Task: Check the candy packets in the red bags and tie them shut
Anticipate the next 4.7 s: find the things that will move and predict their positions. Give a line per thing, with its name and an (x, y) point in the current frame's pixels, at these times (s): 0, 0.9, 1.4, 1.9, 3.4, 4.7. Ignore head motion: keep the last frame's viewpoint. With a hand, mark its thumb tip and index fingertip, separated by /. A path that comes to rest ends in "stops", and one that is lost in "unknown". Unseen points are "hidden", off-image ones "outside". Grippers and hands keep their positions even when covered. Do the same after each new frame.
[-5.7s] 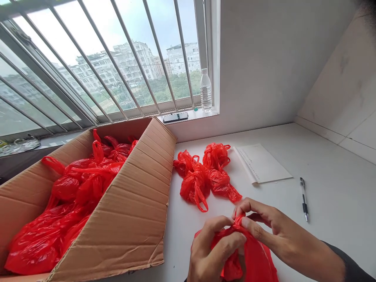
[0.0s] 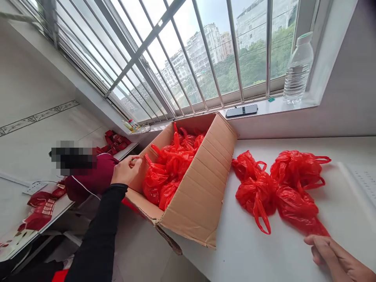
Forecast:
red plastic candy bag with long handles: (256, 197) (256, 197) (256, 197) (256, 197) (309, 268) (302, 280)
left hand: (141, 161)/(137, 159) (151, 164)/(148, 161) unknown

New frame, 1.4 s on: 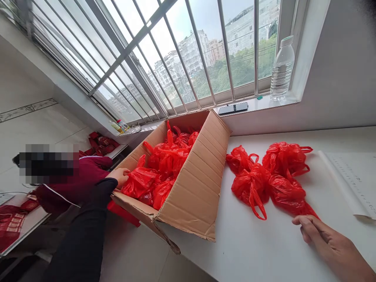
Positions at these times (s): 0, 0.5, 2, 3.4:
red plastic bag with knotted handles: (147, 181) (155, 175) (155, 175) hidden
red plastic candy bag with long handles: (250, 187) (250, 187) (303, 245) (297, 257)
right hand: (297, 223)/(294, 226) (301, 210)/(293, 220) outside/(372, 248) (344, 270)/(323, 263)

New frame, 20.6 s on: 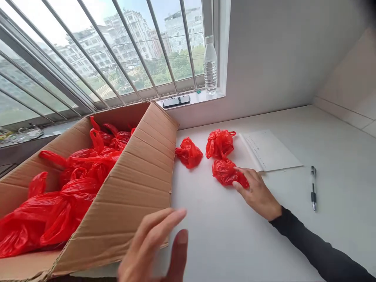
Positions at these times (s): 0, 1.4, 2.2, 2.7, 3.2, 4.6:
small red plastic candy bag: (226, 172) (226, 196) (225, 201) (232, 212) (233, 215) (230, 202)
left hand: (190, 217)/(195, 204) (217, 195)/(221, 199) (209, 196)/(214, 194) (218, 202)/(220, 205) (218, 203)/(218, 200) (200, 203)/(200, 199)
right hand: (235, 180)/(234, 169) (237, 195)/(235, 190) (263, 187)/(265, 194) (248, 194)/(246, 201) (255, 198)/(252, 185) (284, 194)/(286, 192)

